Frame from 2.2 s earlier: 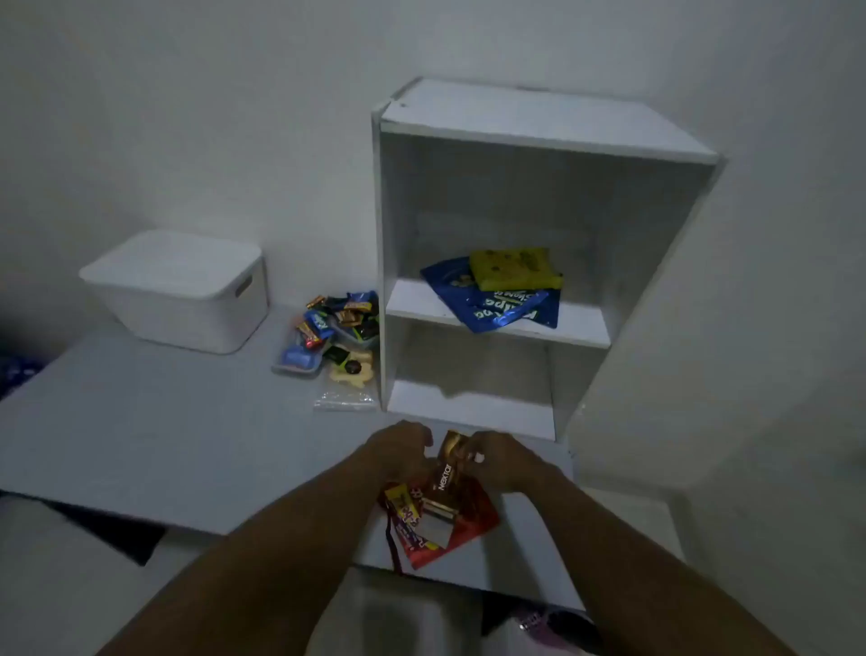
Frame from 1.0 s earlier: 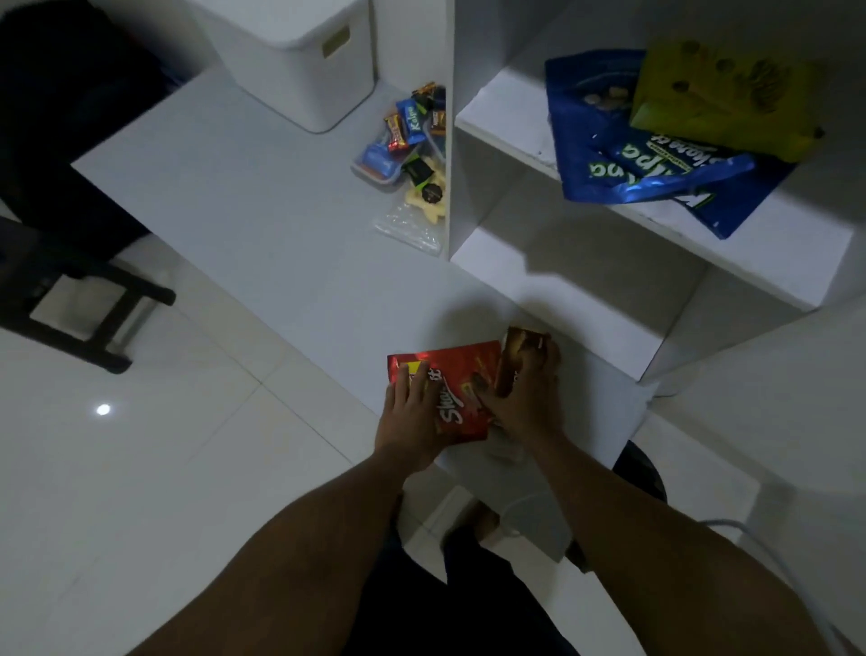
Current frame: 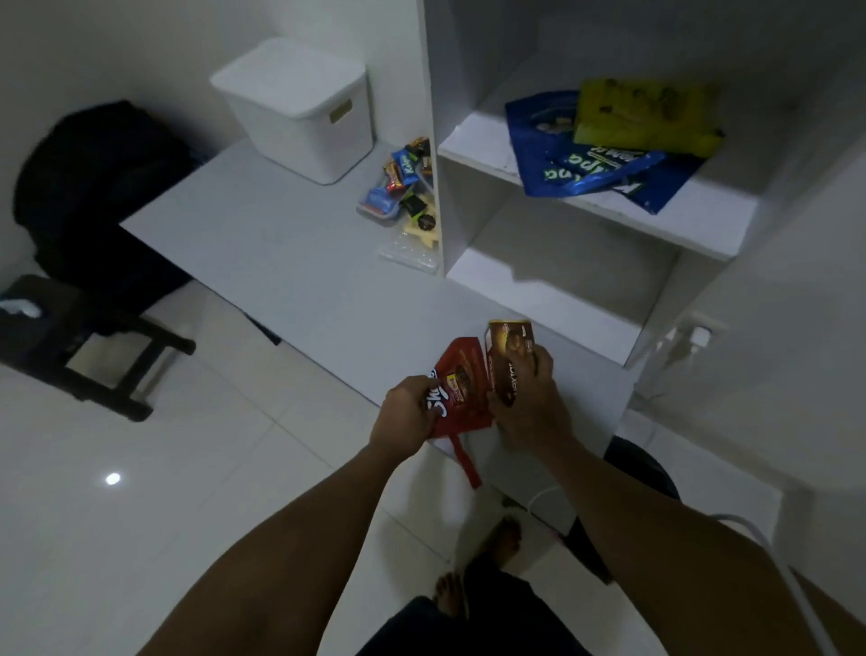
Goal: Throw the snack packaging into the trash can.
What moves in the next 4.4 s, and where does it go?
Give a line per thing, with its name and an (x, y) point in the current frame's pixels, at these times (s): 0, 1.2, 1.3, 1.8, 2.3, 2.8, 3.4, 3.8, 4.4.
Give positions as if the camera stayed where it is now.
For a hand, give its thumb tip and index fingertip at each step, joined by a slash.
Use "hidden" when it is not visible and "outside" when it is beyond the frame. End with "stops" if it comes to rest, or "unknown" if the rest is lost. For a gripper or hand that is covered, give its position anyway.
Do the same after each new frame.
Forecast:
red snack pouch: (456, 388) (739, 500) (737, 516) (697, 532) (691, 537) (676, 505) (688, 483) (776, 548) hidden
brown snack box: (510, 363) (847, 446) (835, 452) (724, 486) (700, 495) (674, 477) (686, 471) (783, 511) hidden
left hand: (432, 410)/(435, 383) (697, 526)/(672, 484) (704, 542)/(670, 501) (718, 561)/(673, 542) (724, 549)/(690, 548) (679, 511)/(649, 505) (695, 482)/(678, 486) (650, 496)/(601, 494) (469, 455)/(411, 422)
right hand: (489, 395)/(508, 351) (805, 479)/(815, 418) (796, 480)/(794, 422) (726, 505)/(707, 476) (700, 492)/(697, 485) (663, 469)/(680, 477) (668, 456)/(657, 447) (649, 444)/(620, 423) (536, 403)/(520, 358)

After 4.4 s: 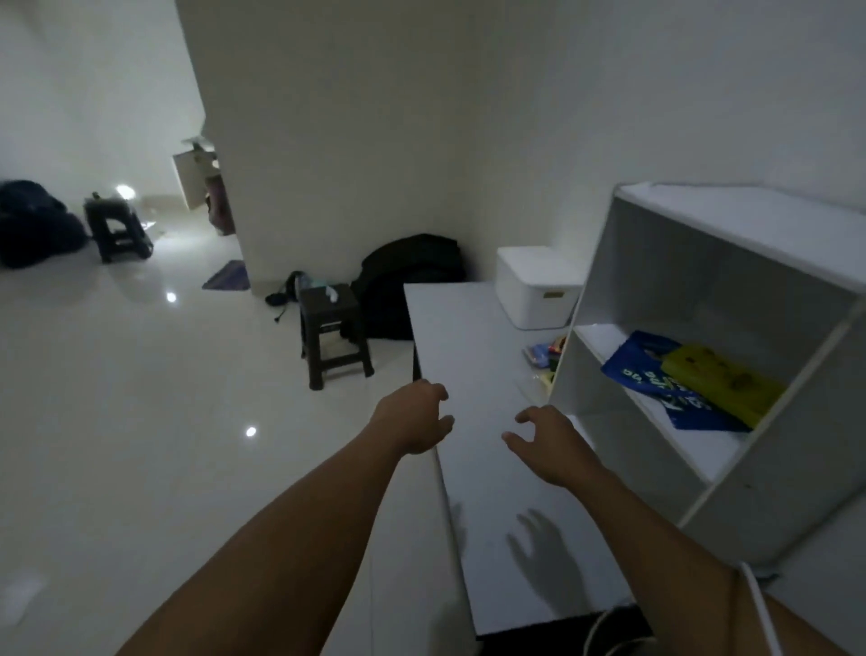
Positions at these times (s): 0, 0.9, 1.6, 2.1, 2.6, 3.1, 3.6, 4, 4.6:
yellow snack box: (721, 380) (721, 380) (699, 359) (712, 378) (713, 368) (713, 366) (717, 366) (720, 359) (717, 339)
left hand: (453, 414)/(444, 390) (566, 332)/(566, 319) (655, 367)/(655, 354) (640, 363)/(666, 368) (644, 370)/(653, 368) (642, 368)/(657, 365) (640, 378)/(659, 377) (639, 370)/(650, 362) (623, 348)/(633, 346)
right hand: (503, 432)/(517, 419) (625, 337)/(635, 347) (675, 358)/(701, 366) (684, 379)/(746, 384) (681, 358)/(740, 395) (681, 354)/(738, 393) (686, 359)/(744, 395) (688, 351)/(742, 383) (684, 332)/(746, 359)

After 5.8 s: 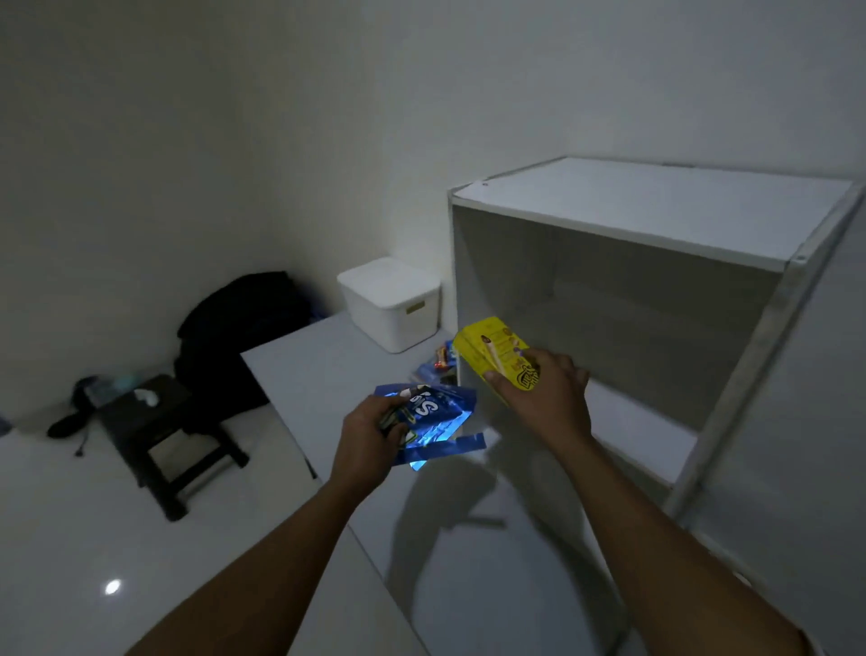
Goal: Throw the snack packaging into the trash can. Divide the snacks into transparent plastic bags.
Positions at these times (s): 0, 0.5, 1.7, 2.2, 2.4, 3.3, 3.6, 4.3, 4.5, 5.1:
blue snack pouches: (429, 418) (369, 649) outside outside outside outside outside hidden hidden hidden
yellow snack box: (497, 356) (458, 503) outside outside outside outside outside hidden hidden hidden
left hand: (399, 427)/(406, 397) (333, 651)/(341, 598) outside outside outside outside outside outside/(303, 633) (256, 619)/(208, 571) (275, 412)/(257, 384)
right hand: (492, 372)/(520, 352) (459, 551)/(484, 507) outside outside outside outside outside (409, 573)/(405, 548) (330, 534)/(334, 508) (341, 388)/(356, 378)

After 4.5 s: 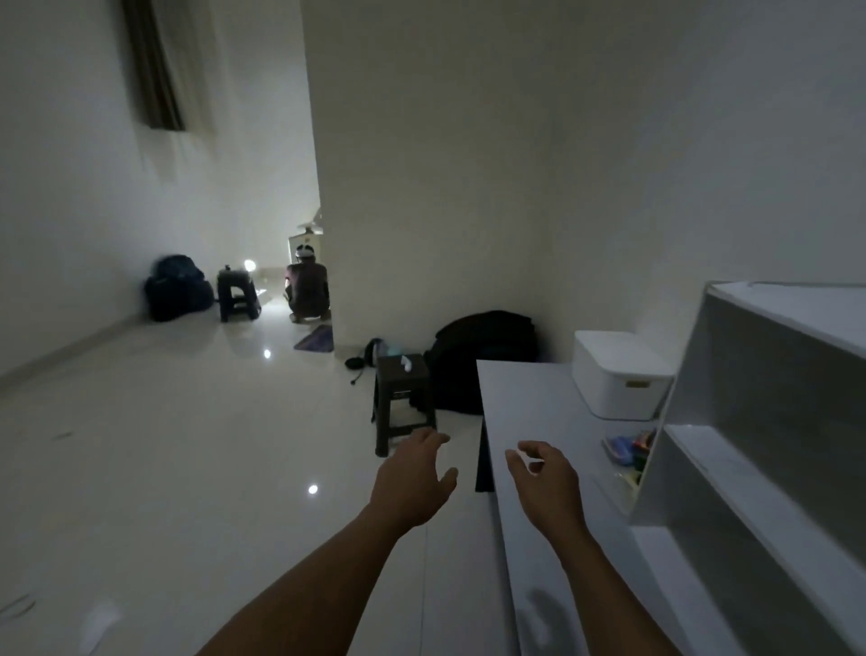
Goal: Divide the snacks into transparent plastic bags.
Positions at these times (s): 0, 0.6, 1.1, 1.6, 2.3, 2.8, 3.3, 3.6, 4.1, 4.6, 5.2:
clear plastic bag of yellow snack sticks: hidden (640, 486) (640, 486) (640, 486) (633, 488) (637, 467) (641, 437) (649, 420) (649, 407) (656, 394) (653, 385)
left hand: (457, 464)/(445, 428) (499, 385)/(496, 364) (547, 382)/(549, 371) (603, 410)/(607, 411) (594, 468)/(617, 469) (611, 446)/(618, 447) (639, 399)/(626, 404) (647, 382)/(637, 390) (662, 359)/(667, 362) (672, 347)/(674, 354) (669, 341)/(671, 345)
right hand: (510, 451)/(516, 444) (547, 393)/(560, 394) (575, 399)/(589, 404) (619, 425)/(623, 433) (618, 474)/(630, 488) (633, 456)/(640, 462) (660, 402)/(686, 419) (663, 393)/(673, 389) (679, 368)/(681, 365) (677, 354)/(672, 359) (674, 345)/(667, 349)

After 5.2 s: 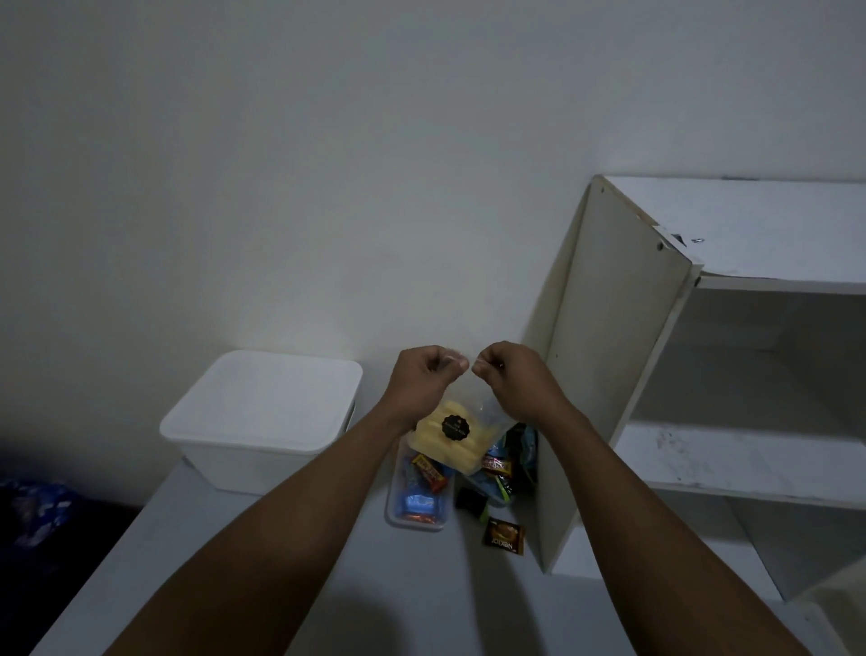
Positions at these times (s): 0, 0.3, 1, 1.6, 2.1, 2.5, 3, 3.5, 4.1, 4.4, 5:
clear plastic bag of yellow snack sticks: (460, 423) (454, 425) (466, 412) (474, 398) (474, 389) (469, 396) (469, 419) (472, 415) (473, 421) (467, 409) (468, 413)
left hand: (462, 359)/(464, 362) (456, 360)/(460, 364) (466, 351)/(463, 351) (470, 334)/(469, 336) (451, 319)/(467, 325) (431, 318)/(461, 335) (449, 340)/(452, 356) (471, 360)/(476, 367) (465, 358)/(468, 369) (467, 369)/(469, 374) (456, 368)/(465, 377)
right hand: (473, 361)/(479, 374) (475, 370)/(480, 380) (480, 350)/(481, 351) (493, 332)/(490, 336) (519, 324)/(497, 335) (510, 329)/(493, 346) (469, 367)/(466, 364) (477, 350)/(469, 366) (476, 356)/(467, 372) (474, 356)/(469, 364) (467, 398)/(464, 357)

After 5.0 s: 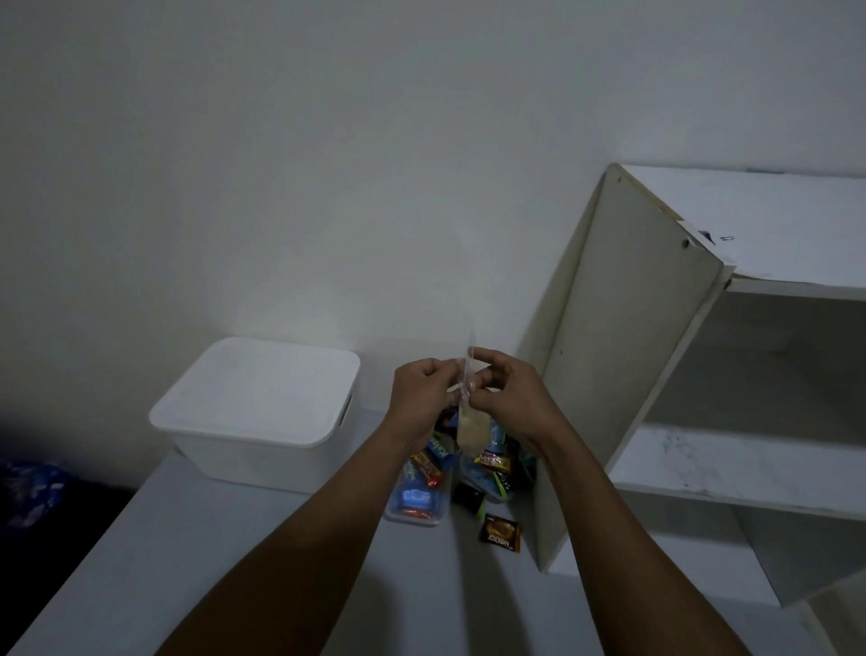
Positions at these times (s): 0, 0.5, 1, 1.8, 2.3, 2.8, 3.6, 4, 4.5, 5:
clear plastic bag of yellow snack sticks: (472, 411) (451, 411) (452, 418) (450, 415) (417, 470) (350, 604) (328, 616) (338, 620) stops
left hand: (461, 364)/(469, 373) (451, 343)/(454, 347) (454, 346)/(464, 352) (425, 337)/(430, 341) (386, 400)/(391, 401) (323, 530)/(315, 531) (319, 632)/(320, 598) (407, 530)/(399, 513) (461, 436)/(455, 427) (412, 416)/(409, 421)
right hand: (471, 395)/(468, 352) (484, 356)/(473, 364) (462, 352)/(465, 370) (495, 352)/(492, 357) (466, 398)/(451, 410) (366, 606)/(379, 586) (363, 646)/(360, 627) (430, 536)/(433, 528) (505, 450)/(512, 447) (451, 423)/(443, 426)

